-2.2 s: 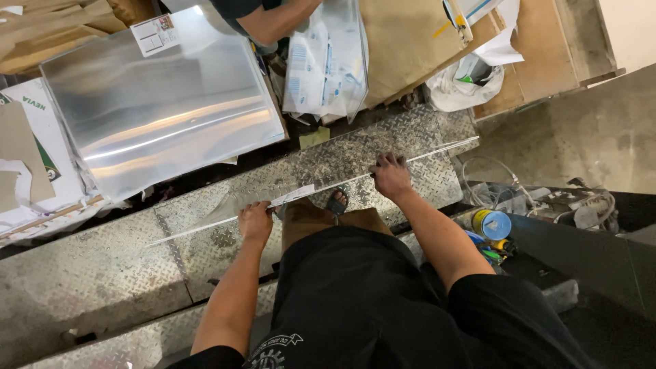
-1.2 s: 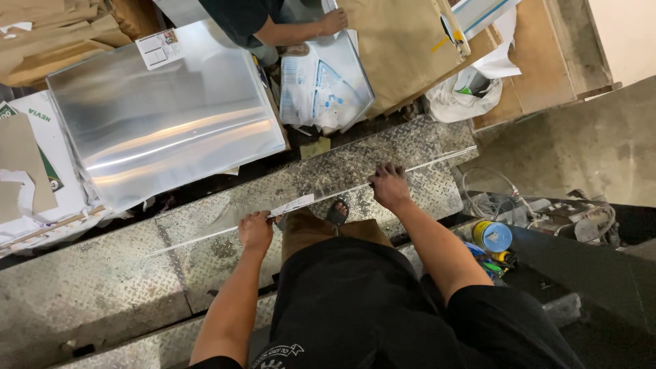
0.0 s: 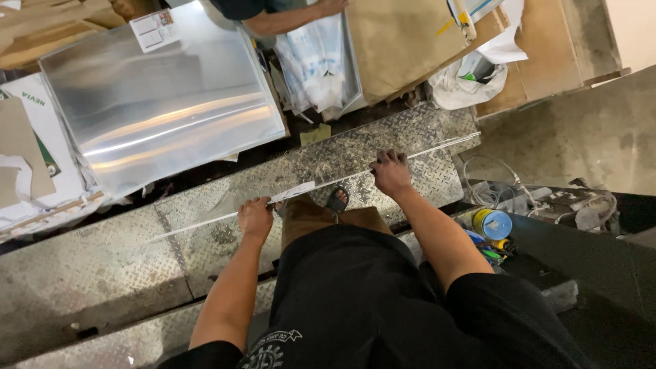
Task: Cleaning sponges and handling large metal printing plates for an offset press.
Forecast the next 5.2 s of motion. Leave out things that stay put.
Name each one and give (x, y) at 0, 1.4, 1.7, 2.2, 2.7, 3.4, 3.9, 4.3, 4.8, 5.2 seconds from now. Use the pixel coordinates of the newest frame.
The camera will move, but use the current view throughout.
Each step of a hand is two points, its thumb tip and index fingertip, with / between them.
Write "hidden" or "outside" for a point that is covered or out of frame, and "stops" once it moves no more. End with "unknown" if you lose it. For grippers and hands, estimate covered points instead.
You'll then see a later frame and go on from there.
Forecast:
right hand: (374, 174)/(372, 170) (374, 177)/(372, 173) (374, 178)/(372, 173) (379, 179)/(373, 167) (383, 185)/(373, 162) stops

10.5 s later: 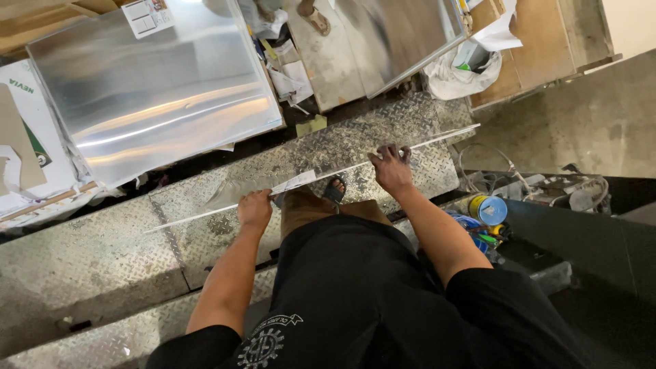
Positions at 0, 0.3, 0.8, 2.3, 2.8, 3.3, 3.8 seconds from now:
stack of large metal printing plates with paper label: (313, 179) (312, 178) (312, 177) (317, 163) (312, 152) (314, 144) (337, 140)
left hand: (269, 197)/(269, 195) (269, 195)/(269, 193) (266, 194)/(269, 191) (260, 181)/(257, 181) (268, 164)/(260, 154) (264, 166)/(257, 134) (292, 189)/(299, 159)
right hand: (378, 166)/(370, 156) (378, 165)/(370, 155) (373, 165)/(366, 150) (380, 168)/(373, 143) (406, 214)/(413, 190) (375, 296)/(394, 284) (381, 354)/(391, 349)

